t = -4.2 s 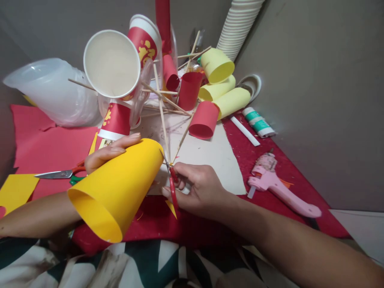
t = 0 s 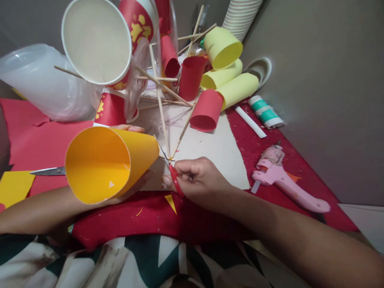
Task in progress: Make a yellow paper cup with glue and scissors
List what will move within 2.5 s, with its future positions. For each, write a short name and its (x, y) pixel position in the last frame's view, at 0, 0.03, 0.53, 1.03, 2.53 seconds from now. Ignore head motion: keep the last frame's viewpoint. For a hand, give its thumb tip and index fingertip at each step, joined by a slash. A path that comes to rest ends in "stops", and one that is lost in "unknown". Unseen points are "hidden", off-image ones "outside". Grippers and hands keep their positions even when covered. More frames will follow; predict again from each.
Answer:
yellow paper cup: (112, 162) (112, 162) (112, 160) (110, 158) (153, 146)
small red scissors: (171, 167) (171, 167) (171, 168) (170, 168) (201, 152)
left hand: (148, 172)/(133, 138) (148, 171)/(133, 140) (152, 174)/(141, 131) (152, 170)/(146, 140) (159, 184)/(160, 137)
right hand: (156, 182)/(185, 188) (156, 182)/(184, 189) (158, 180)/(189, 186) (164, 178)/(189, 186) (183, 164)/(183, 168)

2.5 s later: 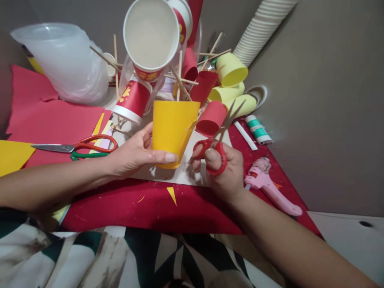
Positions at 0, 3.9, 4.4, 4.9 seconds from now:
yellow paper cup: (173, 132) (148, 216) (142, 212) (137, 208)
small red scissors: (217, 142) (176, 171) stops
left hand: (179, 163)/(177, 128) (147, 183)/(154, 169) unknown
right hand: (202, 149)/(194, 158) (175, 183)/(194, 186) (175, 182)/(193, 186) (177, 180)/(195, 188)

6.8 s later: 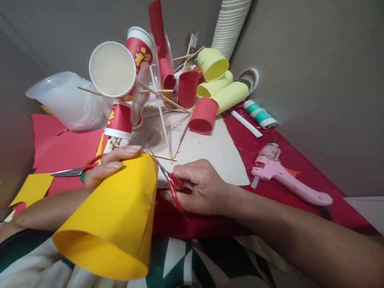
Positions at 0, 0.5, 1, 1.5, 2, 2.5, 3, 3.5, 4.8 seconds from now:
yellow paper cup: hidden hidden hidden (149, 147) (166, 166) (155, 168) (138, 164) (142, 159) (138, 160)
small red scissors: (169, 178) (169, 177) (178, 165) (193, 148) (190, 150) (185, 155) (183, 161) (183, 162) (182, 168)
right hand: (164, 193)/(188, 192) (167, 188)/(189, 193) (164, 175)/(193, 182) (172, 160)/(198, 170) (170, 164)/(197, 168) (170, 170)/(185, 170) (169, 176)/(184, 176) (167, 180)/(183, 180) (166, 188)/(176, 187)

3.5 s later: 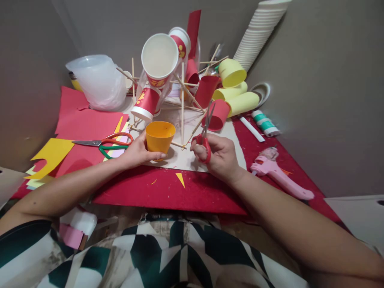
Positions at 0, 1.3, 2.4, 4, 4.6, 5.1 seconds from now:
yellow paper cup: (160, 137) (157, 137) (161, 141) (155, 154) (161, 156) (161, 153)
small red scissors: (204, 136) (203, 140) (201, 140) (206, 138) (198, 142) (204, 140)
left hand: (168, 157)/(163, 137) (166, 157)/(160, 142) (158, 153)/(156, 145) (156, 140)/(160, 137) (160, 144)/(169, 147) (157, 160)/(175, 154)
right hand: (190, 147)/(198, 154) (188, 151)/(191, 159) (190, 150)/(191, 155) (201, 152)/(185, 146) (197, 160)/(182, 154) (204, 157)/(182, 147)

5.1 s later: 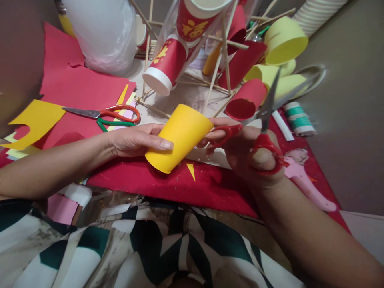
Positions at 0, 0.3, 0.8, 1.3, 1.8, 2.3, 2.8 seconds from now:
yellow paper cup: (179, 138) (176, 127) (174, 113) (172, 119) (170, 123) (168, 117) (178, 118)
small red scissors: (258, 128) (297, 113) (247, 132) (245, 127) (232, 132) (224, 138) (226, 131)
left hand: (178, 148)/(193, 141) (171, 147)/(184, 136) (173, 148)/(186, 131) unknown
right hand: (253, 154)/(212, 134) (286, 134)/(241, 110) (227, 161)/(210, 135) (231, 153)/(207, 134) (223, 154)/(199, 138) (217, 165)/(197, 148) (222, 156)/(194, 141)

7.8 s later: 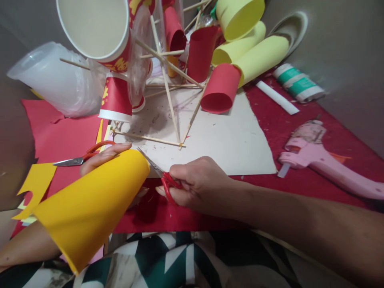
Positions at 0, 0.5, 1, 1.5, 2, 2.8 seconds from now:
yellow paper cup: (95, 207) (100, 136) (122, 147) (121, 148) (127, 148) (134, 147)
small red scissors: (163, 176) (167, 164) (168, 159) (168, 152) (173, 159) (173, 171)
left hand: (147, 192)/(116, 152) (123, 156)/(132, 145) (139, 173)/(141, 153) (143, 174)/(139, 152) (141, 172)/(137, 146) (144, 172)/(140, 143)
right hand: (158, 190)/(182, 188) (169, 175)/(187, 177) (169, 170)/(184, 171) (170, 164)/(180, 160) (176, 166)/(185, 163) (176, 177)/(182, 176)

